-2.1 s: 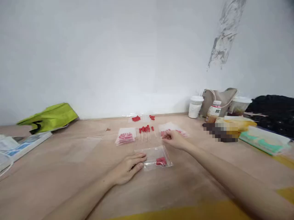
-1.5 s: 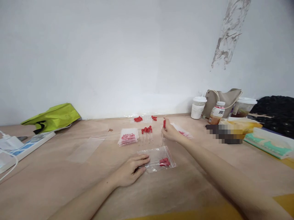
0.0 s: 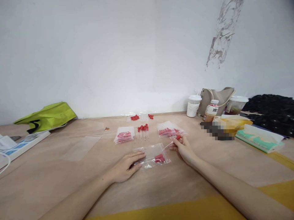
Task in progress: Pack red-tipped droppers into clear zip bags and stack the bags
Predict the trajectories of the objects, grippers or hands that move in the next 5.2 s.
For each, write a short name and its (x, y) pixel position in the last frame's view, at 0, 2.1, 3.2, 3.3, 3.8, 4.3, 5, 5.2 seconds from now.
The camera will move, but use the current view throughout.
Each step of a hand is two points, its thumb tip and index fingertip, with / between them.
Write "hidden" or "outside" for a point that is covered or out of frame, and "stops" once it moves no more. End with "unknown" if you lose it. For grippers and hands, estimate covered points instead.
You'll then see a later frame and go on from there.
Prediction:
red-tipped dropper: (147, 130) (154, 126) (159, 149) (158, 150) hidden hidden hidden hidden
red-tipped dropper: hidden (149, 131) (149, 131) (149, 131) (149, 131) (158, 134) (171, 139) (163, 146)
right hand: (172, 138)/(176, 135) (153, 129)/(153, 126) (163, 150)/(164, 147) (162, 150)/(162, 150) (158, 132)/(157, 130) unknown

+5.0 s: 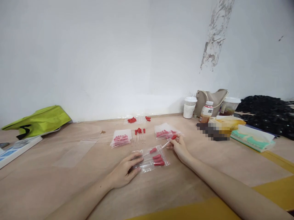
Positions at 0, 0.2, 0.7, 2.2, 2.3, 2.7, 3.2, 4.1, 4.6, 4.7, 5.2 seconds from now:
clear zip bag: (151, 158) (151, 158) (150, 157) (166, 131) stops
clear zip bag: (75, 153) (75, 153) (75, 153) (85, 149) (93, 152) (147, 171) (147, 163) (146, 163) (146, 159) stops
red-tipped dropper: (169, 142) (161, 149) (152, 152) hidden hidden hidden hidden hidden hidden hidden hidden
left hand: (139, 169)/(146, 159) (139, 169)/(145, 158) (139, 169)/(145, 159) (92, 149)/(80, 151) unknown
right hand: (169, 140)/(173, 135) (164, 146)/(166, 144) (161, 148)/(162, 150) (177, 130)/(182, 130) (179, 130)/(184, 129) (163, 142)/(162, 141) (157, 156)/(157, 157) (159, 173)/(155, 166) (161, 176)/(153, 168) (161, 173)/(154, 167) (149, 133)/(149, 130)

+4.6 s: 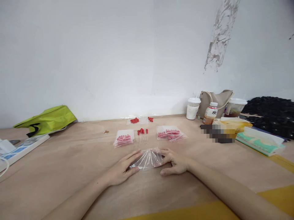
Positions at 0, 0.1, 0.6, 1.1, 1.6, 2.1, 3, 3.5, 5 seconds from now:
red-tipped dropper: (147, 134) (147, 134) (147, 134) (153, 130) (173, 141) (160, 150) (152, 160) (152, 160) hidden
red-tipped dropper: hidden hidden hidden (144, 134) (144, 134) (144, 134) (144, 134) (146, 134) (156, 156)
left hand: (139, 167)/(143, 154) (137, 167)/(142, 155) (137, 167)/(142, 157) (136, 168)/(141, 157) (137, 167)/(142, 156) (138, 166)/(142, 153) (138, 164)/(139, 165) (139, 166)/(139, 163) (139, 168)/(143, 154)
right hand: (163, 177)/(155, 168) (163, 173)/(156, 167) (151, 133)/(151, 130) (152, 127)/(151, 129) (176, 137)/(181, 135) (165, 145)/(168, 143) (148, 134)/(149, 133) (145, 135)/(146, 134) (161, 155)/(161, 160)

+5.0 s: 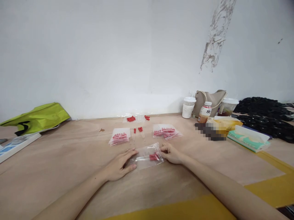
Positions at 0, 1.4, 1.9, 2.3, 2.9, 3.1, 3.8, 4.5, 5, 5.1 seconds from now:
red-tipped dropper: (142, 132) (173, 136) (162, 146) (150, 154) hidden hidden hidden hidden hidden hidden
red-tipped dropper: (140, 133) (140, 133) (140, 133) (140, 133) (140, 133) (141, 130) (168, 141) (148, 152) hidden hidden
left hand: (135, 166)/(138, 152) (135, 166)/(140, 158) (136, 166)/(140, 153) (136, 166)/(140, 153) (135, 166)/(141, 155) (135, 166)/(141, 156) (135, 167)/(141, 157) (136, 166)/(140, 154) (135, 166)/(141, 158) (135, 166)/(141, 157)
right hand: (156, 153)/(157, 158) (170, 136)/(176, 127) (165, 142)/(167, 143) (159, 153)/(154, 154) (147, 134)/(147, 131) (142, 133)/(143, 128) (169, 138)/(175, 133) (157, 150)/(158, 149) (151, 137)/(150, 136) (142, 136)/(142, 134)

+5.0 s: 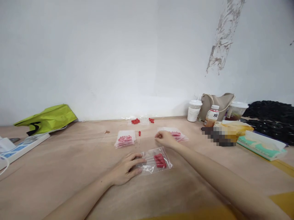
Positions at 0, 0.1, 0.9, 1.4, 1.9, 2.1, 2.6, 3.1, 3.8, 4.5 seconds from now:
clear zip bag: (154, 160) (154, 160) (155, 161) (153, 160) (153, 160) (152, 160) (157, 163) (152, 157) (146, 147) (147, 142)
stack of filled zip bags: (125, 139) (125, 139) (125, 139) (125, 139) (125, 139) (125, 139) (125, 139) (122, 138) (117, 141) (117, 141)
red-tipped dropper: (140, 137) (140, 137) (177, 142) (163, 152) (155, 155) hidden hidden hidden hidden hidden
left hand: (140, 170)/(147, 162) (140, 170)/(147, 161) (140, 169)/(147, 160) (140, 170)/(147, 160) (140, 170)/(146, 155) (140, 170)/(146, 155) (143, 160)/(151, 158) (136, 141)/(133, 142) (145, 160)/(149, 152) (139, 150)/(140, 151)
right hand: (156, 140)/(155, 140) (147, 139)/(147, 137) (175, 138)/(181, 132) (169, 146)/(169, 145) (163, 153)/(162, 149) (164, 150)/(162, 146) (166, 157)/(166, 155) (163, 154)/(165, 156) (162, 152)/(156, 148) (157, 147)/(159, 149)

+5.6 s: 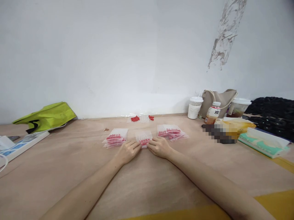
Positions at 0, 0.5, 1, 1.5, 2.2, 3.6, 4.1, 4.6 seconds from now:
clear zip bag: (170, 130) (170, 130) (170, 130) (170, 130) (170, 130) (151, 136) stops
clear zip bag: (144, 139) (144, 139) (143, 140) (142, 140) (141, 137) (135, 136) stops
left hand: (140, 147)/(142, 147) (140, 147)/(141, 147) (141, 147)/(143, 147) (141, 147)/(141, 148) (136, 144)/(136, 145) (138, 147)/(139, 141) (147, 145)/(146, 145) (147, 143)/(148, 142)
right hand: (148, 145)/(150, 147) (154, 144)/(156, 147) (150, 145)/(151, 147) (148, 146)/(147, 147) (152, 141)/(152, 143) (151, 143)/(147, 141) (162, 139)/(160, 140) (161, 140)/(160, 141)

